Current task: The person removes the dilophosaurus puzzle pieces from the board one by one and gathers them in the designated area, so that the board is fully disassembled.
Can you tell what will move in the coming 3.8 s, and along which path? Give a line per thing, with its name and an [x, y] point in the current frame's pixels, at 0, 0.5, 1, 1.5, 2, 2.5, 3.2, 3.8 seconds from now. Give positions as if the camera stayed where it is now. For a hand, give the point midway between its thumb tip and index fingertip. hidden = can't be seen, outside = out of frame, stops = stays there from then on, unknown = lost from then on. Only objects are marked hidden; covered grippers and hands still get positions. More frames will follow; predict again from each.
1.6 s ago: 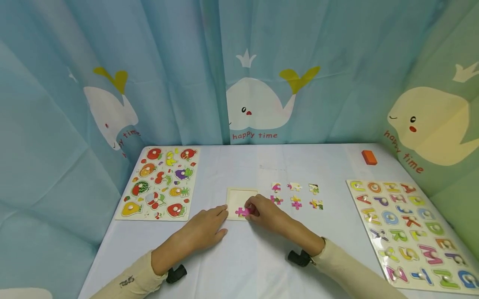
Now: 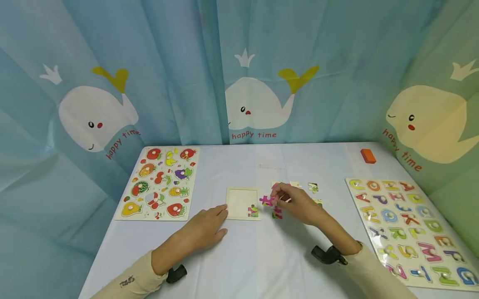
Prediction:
pink jigsaw puzzle piece: [267, 200] [298, 212] stops
green and pink corner jigsaw piece: [253, 211] [253, 211] [253, 211] [253, 211] [253, 211] [254, 211] [260, 206] [315, 212]
right hand: [283, 201] [313, 213] [311, 214] [304, 211] [269, 208] [262, 211] [272, 204] [326, 209]

